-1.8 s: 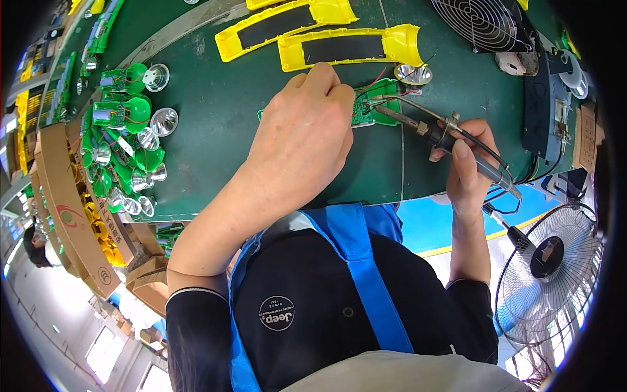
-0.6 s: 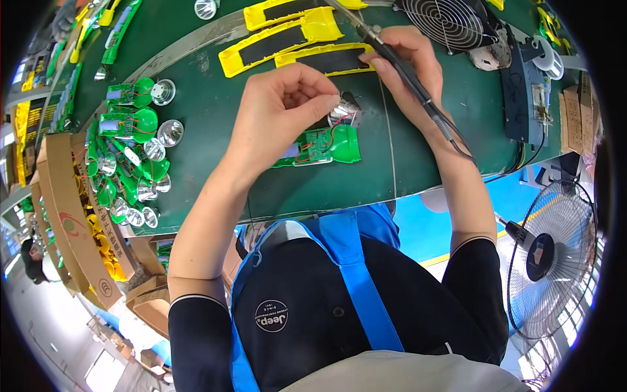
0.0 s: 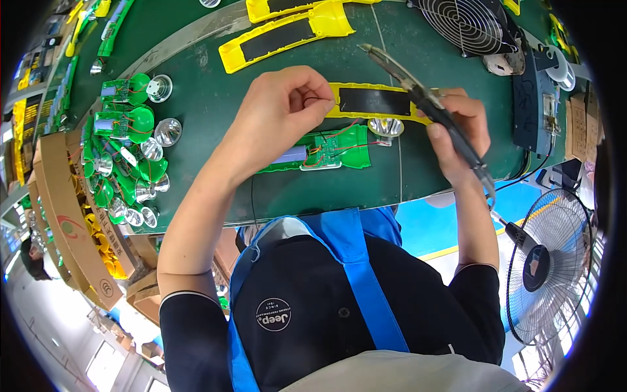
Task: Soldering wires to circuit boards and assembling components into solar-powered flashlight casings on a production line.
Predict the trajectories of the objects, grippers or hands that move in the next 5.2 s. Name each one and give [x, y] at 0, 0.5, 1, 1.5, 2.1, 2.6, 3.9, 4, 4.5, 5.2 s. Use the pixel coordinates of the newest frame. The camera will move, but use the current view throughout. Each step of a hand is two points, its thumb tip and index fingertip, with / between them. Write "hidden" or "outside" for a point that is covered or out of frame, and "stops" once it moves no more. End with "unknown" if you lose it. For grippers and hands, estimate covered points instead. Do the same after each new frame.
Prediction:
soldering iron with solder feed tube: [431, 108] [428, 108] [430, 112] [434, 114] [443, 111] [440, 112] [444, 94] [450, 105] [439, 113] [459, 115]
yellow casing with solar panel: [377, 102] [375, 103] [375, 103] [380, 103] [378, 104] [380, 102] [343, 112] [343, 110] [341, 115] [340, 115]
left hand: [322, 100]/[325, 100] [335, 100]/[332, 100] [331, 97]/[331, 94] [330, 95]/[332, 96] [331, 94]/[333, 97] [333, 93]/[329, 92] [347, 124]/[354, 116] [344, 122]/[349, 116] [337, 120]/[344, 116] [345, 114]/[343, 117]
right hand: [430, 121]/[441, 97] [430, 99]/[428, 100] [430, 103]/[429, 102] [441, 105]/[436, 101] [452, 107]/[444, 103] [450, 109]/[443, 103] [461, 103]/[447, 86] [472, 100]/[459, 91] [439, 106]/[438, 104] [470, 110]/[459, 104]

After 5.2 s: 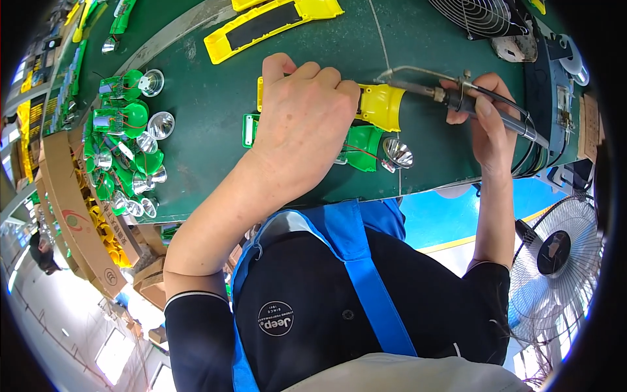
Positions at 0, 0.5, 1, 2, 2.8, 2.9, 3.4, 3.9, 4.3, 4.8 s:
soldering iron with solder feed tube: [464, 103] [449, 109] [448, 108] [473, 117] [465, 119] [461, 123] [433, 130] [428, 137] [436, 137] [464, 105]
left hand: [338, 101]/[336, 105] [330, 104]/[339, 99] [332, 104]/[340, 100] [343, 97]/[336, 102] [305, 151]/[311, 148] [307, 148]/[310, 144] [311, 153]/[313, 150] [307, 145]/[314, 145] [306, 147]/[312, 147] [254, 88]/[261, 77]
right hand: [476, 98]/[465, 91] [456, 98]/[448, 96] [448, 102]/[448, 96] [494, 123]/[480, 113] [484, 125]/[470, 111] [481, 125]/[467, 115] [447, 117]/[439, 117] [427, 128]/[430, 122] [443, 127]/[440, 122] [487, 126]/[464, 103]

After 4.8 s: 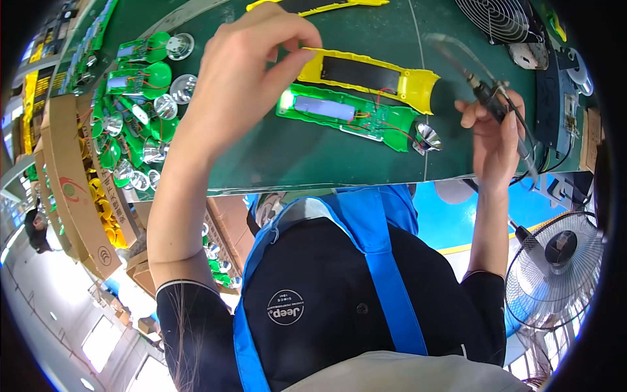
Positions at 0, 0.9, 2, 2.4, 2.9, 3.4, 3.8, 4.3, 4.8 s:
soldering iron with solder feed tube: [488, 98] [456, 93] [403, 3] [473, 85] [469, 77] [448, 64] [507, 127] [459, 127] [450, 131]
yellow casing with solar panel: [366, 76] [369, 74] [347, 94] outside outside outside hidden hidden hidden
green casing with circuit board and reflector: [347, 115] [347, 115] [349, 123] outside outside outside hidden hidden hidden
yellow casing with solar panel: [318, 4] [318, 4] [322, 6] [402, 54] [398, 53] [371, 42] [362, 35] stops
green casing with circuit board and reflector: hidden hidden outside outside outside [274, 61] [352, 82] [357, 86] [355, 87]
left hand: [298, 55]/[308, 44] [321, 62]/[317, 54] [306, 138]/[312, 103] outside outside [299, 124]/[270, 44] [335, 85]/[347, 58] [355, 96]/[358, 91] [352, 98]/[352, 92]
right hand: [508, 118]/[487, 97] [459, 112]/[464, 88] [384, 5]/outside [460, 84]/[478, 67] [455, 89]/[471, 69] [430, 59]/[444, 37] [492, 154]/[515, 127] [469, 126]/[461, 119] [453, 127]/[453, 120]

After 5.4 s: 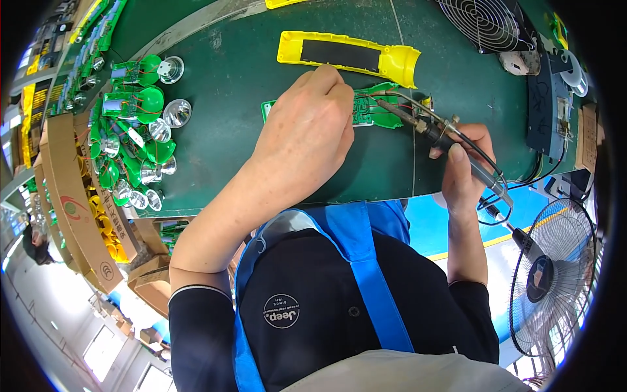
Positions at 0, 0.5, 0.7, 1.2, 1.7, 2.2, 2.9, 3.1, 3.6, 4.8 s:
soldering iron with solder feed tube: [443, 140] [469, 127] [465, 96] [431, 96] [424, 90] [420, 90] [437, 88] [438, 88] [439, 85] [453, 102]
yellow casing with solar panel: [348, 55] [348, 55] [348, 55] [367, 82] [368, 83] [367, 83] [372, 82] [374, 82] [372, 80] [355, 97]
green casing with circuit board and reflector: [343, 108] [319, 125] [306, 130] stops
left hand: [339, 115]/[339, 113] [319, 130]/[322, 118] [377, 118]/[390, 106] [302, 75]/[302, 76] [324, 79]/[320, 78] [324, 79]/[320, 81] [321, 77]/[318, 77] [320, 78]/[318, 74] [325, 76]/[326, 70] [363, 99]/[358, 101]
right hand: [454, 146]/[453, 132] [481, 138]/[477, 121] [474, 111]/[473, 90] [424, 103]/[435, 83] [428, 77]/[428, 80] [419, 79]/[421, 81] [448, 84]/[440, 80] [450, 86]/[442, 79] [451, 85]/[445, 77] [456, 91]/[454, 92]

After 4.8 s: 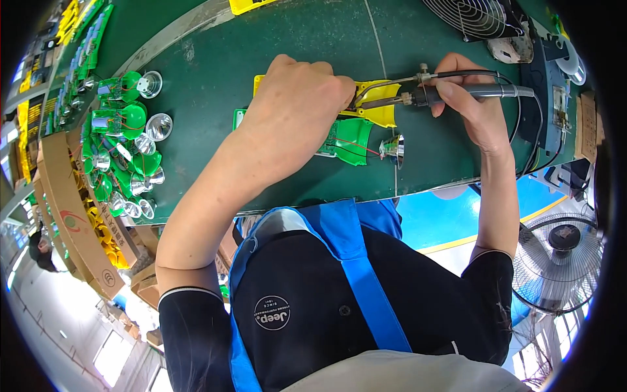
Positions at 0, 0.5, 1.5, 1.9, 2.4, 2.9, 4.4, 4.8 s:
soldering iron with solder feed tube: [435, 95] [441, 98] [451, 106] [461, 105] [456, 107] [458, 99] [416, 128] [432, 129]
left hand: [336, 99]/[332, 101] [339, 99]/[332, 102] [340, 94]/[331, 102] [341, 94]/[331, 101] [331, 98]/[330, 97] [251, 178]/[259, 169] [301, 144]/[299, 144] [303, 144]/[299, 145]
right hand: [438, 84]/[437, 84] [445, 88]/[443, 87] [456, 99]/[450, 95] [475, 99]/[462, 94] [477, 109]/[462, 102] [480, 103]/[461, 88] [413, 121]/[417, 112] [445, 120]/[435, 112]

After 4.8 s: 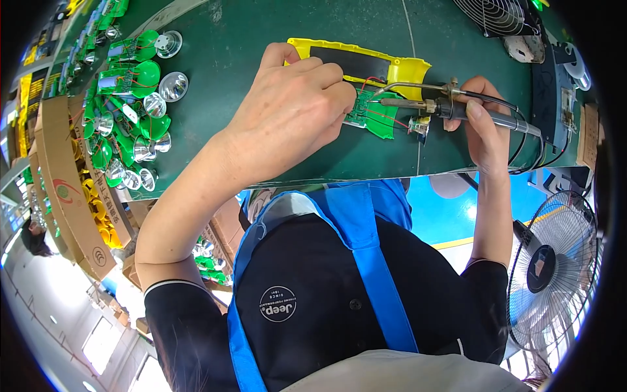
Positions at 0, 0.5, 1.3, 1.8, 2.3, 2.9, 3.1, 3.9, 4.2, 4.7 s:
soldering iron with solder feed tube: [457, 111] [502, 65] [453, 45] [436, 34] [418, 36] [510, 134] [479, 136] [447, 127] stops
yellow casing with solar panel: [359, 66] [363, 62] outside outside outside hidden hidden hidden hidden hidden
green casing with circuit board and reflector: [351, 108] [351, 108] outside outside outside hidden hidden hidden hidden hidden
green casing with circuit board and reflector: hidden hidden outside outside outside [348, 78] stops
left hand: [332, 112]/[329, 113] [334, 34]/[339, 20] outside outside outside [340, 61]/[344, 47] [350, 61]/[351, 47] [342, 87]/[343, 81] stops
right hand: [470, 102]/[459, 96] [514, 88]/[507, 55] [426, 31]/[442, 10] [417, 35]/[439, 10] [395, 29]/[415, 6] [516, 159]/[522, 144] [494, 142]/[485, 129] [448, 123]/[449, 116] [449, 125]/[450, 117] [444, 132]/[450, 120]

